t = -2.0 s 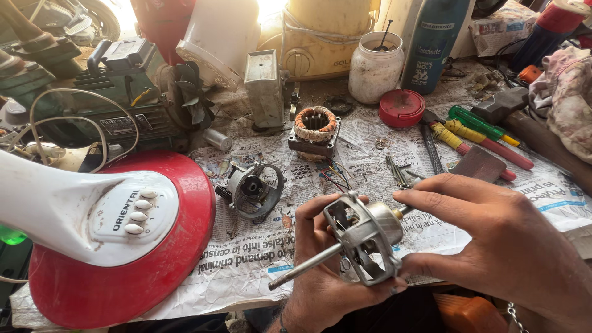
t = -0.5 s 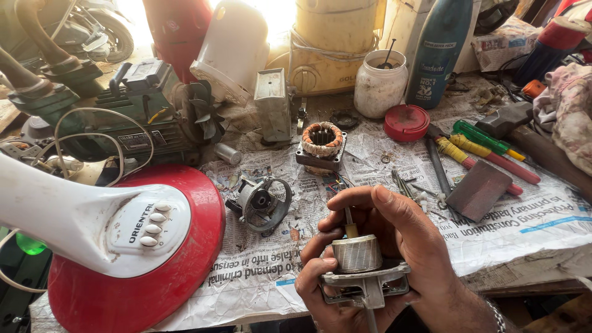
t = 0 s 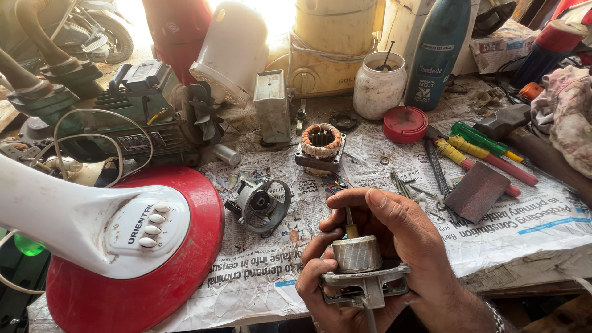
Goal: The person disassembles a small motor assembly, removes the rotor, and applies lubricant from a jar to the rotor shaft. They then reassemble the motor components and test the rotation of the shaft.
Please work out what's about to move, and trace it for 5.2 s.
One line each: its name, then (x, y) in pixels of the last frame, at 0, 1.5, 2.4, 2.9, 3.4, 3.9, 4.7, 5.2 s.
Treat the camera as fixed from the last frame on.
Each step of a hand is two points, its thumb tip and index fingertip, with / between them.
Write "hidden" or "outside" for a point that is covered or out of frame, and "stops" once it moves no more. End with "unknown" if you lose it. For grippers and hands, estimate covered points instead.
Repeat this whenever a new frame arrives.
metal rotor with shaft: (357, 253) (360, 254) (357, 258) (361, 265) (359, 266) (366, 268) (362, 266) (369, 271)
silver motor end housing: (366, 285) (370, 286) (366, 290) (368, 300) (367, 300) (372, 302) (368, 301) (376, 307)
left hand: (412, 293)/(330, 253) (409, 292)/(332, 262) (413, 294)/(324, 263) (420, 300)/(328, 266) (418, 297)/(328, 266) (413, 297)/(337, 270) (417, 302)/(328, 265) (418, 300)/(334, 270)
right hand: (380, 192)/(335, 205) (369, 211)/(333, 202) (373, 218)/(329, 200) (368, 202)/(345, 193) (368, 199)/(345, 201) (366, 198)/(357, 209) (380, 193)/(350, 202) (384, 196)/(360, 201)

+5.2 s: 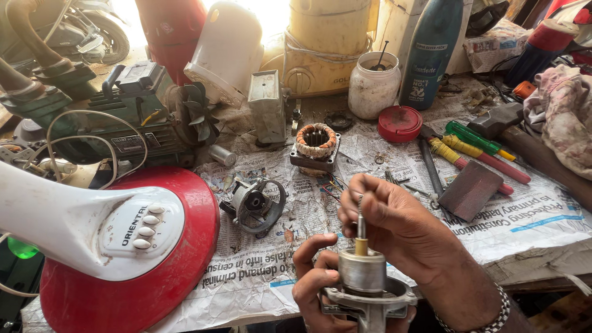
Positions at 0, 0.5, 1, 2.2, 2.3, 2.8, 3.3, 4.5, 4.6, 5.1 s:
metal rotor with shaft: (363, 270) (366, 272) (366, 272) (348, 229) (362, 236) (366, 240) (369, 241) (387, 241) (390, 241) (399, 235)
silver motor end housing: (369, 305) (372, 307) (372, 308) (323, 234) (335, 240) (339, 242) (342, 243) (348, 245) (350, 245) (343, 242)
left hand: (411, 299)/(328, 269) (416, 303)/(333, 269) (417, 302)/(339, 270) (345, 275)/(320, 195) (353, 281)/(329, 199) (355, 282)/(335, 203) (363, 286)/(337, 203) (364, 288)/(340, 204) (366, 288)/(342, 205) (361, 283)/(343, 203)
right hand: (377, 196)/(353, 201) (370, 201)/(361, 206) (371, 202)/(360, 202) (381, 260)/(372, 204) (372, 271)/(363, 211) (378, 277)/(370, 217) (375, 273)/(363, 218) (400, 273)/(388, 220) (396, 275)/(388, 221) (408, 251)/(399, 225)

